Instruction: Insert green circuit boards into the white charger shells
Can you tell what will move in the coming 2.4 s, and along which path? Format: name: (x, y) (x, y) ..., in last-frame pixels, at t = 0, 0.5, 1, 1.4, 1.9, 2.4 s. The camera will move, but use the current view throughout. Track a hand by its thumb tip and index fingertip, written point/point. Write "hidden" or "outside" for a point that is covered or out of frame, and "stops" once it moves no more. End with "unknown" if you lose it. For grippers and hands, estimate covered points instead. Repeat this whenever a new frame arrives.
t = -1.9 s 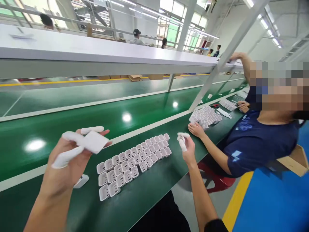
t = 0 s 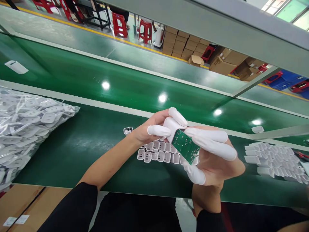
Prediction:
white charger shell: (172, 129) (172, 129) (174, 130) (175, 123) (183, 128) (181, 123)
green circuit board: (186, 146) (186, 144) (182, 141) (181, 118) (188, 119) hidden
left hand: (169, 136)/(180, 125) (170, 136)/(179, 125) (173, 136)/(180, 125) (175, 120)/(180, 119) (179, 135)/(181, 113) (183, 138)/(175, 120)
right hand: (171, 161)/(195, 134) (185, 156)/(203, 137) (180, 148)/(193, 131) (176, 137)/(197, 117) (201, 147)/(223, 137) (244, 200)/(266, 184)

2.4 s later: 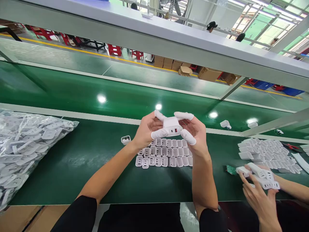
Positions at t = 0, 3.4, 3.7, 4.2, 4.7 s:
white charger shell: hidden hidden hidden (167, 138) (201, 156)
green circuit board: hidden (187, 119) (184, 116) (179, 157) (234, 156)
left hand: (170, 137)/(164, 123) (111, 158)/(111, 158) (112, 159)/(111, 157) (169, 155)/(174, 139) (211, 172)/(209, 152)
right hand: (237, 192)/(251, 172) (196, 113)/(201, 110) (181, 114)/(185, 111) (174, 150)/(172, 137) (239, 155)/(235, 141)

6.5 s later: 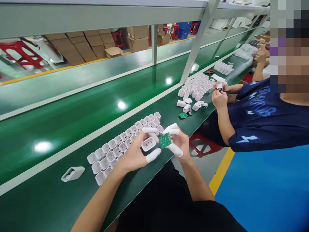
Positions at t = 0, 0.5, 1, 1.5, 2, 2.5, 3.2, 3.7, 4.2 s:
white charger shell: (149, 144) (140, 143) (134, 145) (136, 145) (137, 145) (138, 139) (131, 134) (131, 137) (136, 136)
green circuit board: (165, 140) (159, 145) (145, 152) (144, 150) (144, 149) (139, 139) hidden hidden hidden
left hand: (159, 151)/(158, 132) (148, 143)/(146, 138) (147, 141)/(144, 138) (149, 141)/(145, 138) (150, 142)/(144, 141) (150, 139)/(140, 141) (146, 134)/(142, 124) (144, 145)/(141, 127) (146, 144)/(142, 127)
right hand: (167, 147)/(165, 136) (159, 155)/(162, 135) (144, 162)/(147, 141) (143, 160)/(145, 140) (143, 159)/(145, 139) (139, 146)/(137, 130) (140, 135)/(119, 124) (142, 134)/(128, 129) (142, 138)/(133, 135)

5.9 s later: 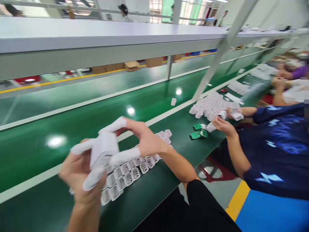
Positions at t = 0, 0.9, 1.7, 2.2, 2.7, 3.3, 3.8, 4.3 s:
white charger shell: (104, 151) (107, 144) (108, 142) (111, 138) (112, 139) (110, 140) (109, 146) outside
right hand: (113, 163)/(110, 136) (106, 149)/(110, 137) (105, 143)/(106, 137) (110, 135)/(107, 132) (107, 135)/(110, 136) (107, 137)/(108, 133) (108, 150)/(108, 137) outside

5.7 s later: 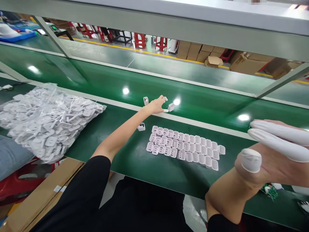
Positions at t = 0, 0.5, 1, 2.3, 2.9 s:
white charger shell: (171, 107) (157, 112) (180, 177) (147, 136) hidden
left hand: (165, 112)/(166, 104) (161, 116)/(159, 112) (179, 187)/(183, 171) (155, 148)/(151, 136) (175, 231)/(182, 220)

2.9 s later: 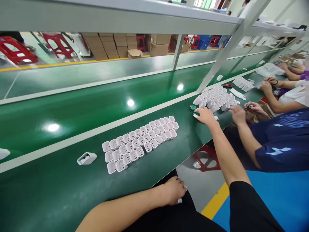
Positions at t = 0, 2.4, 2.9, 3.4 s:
white charger shell: hidden (70, 118) (104, 117) (113, 123)
green circuit board: hidden hidden (174, 107) (171, 112)
left hand: (183, 205)/(183, 191) (82, 115)/(77, 115) (113, 123)/(106, 103) (116, 127)/(105, 106)

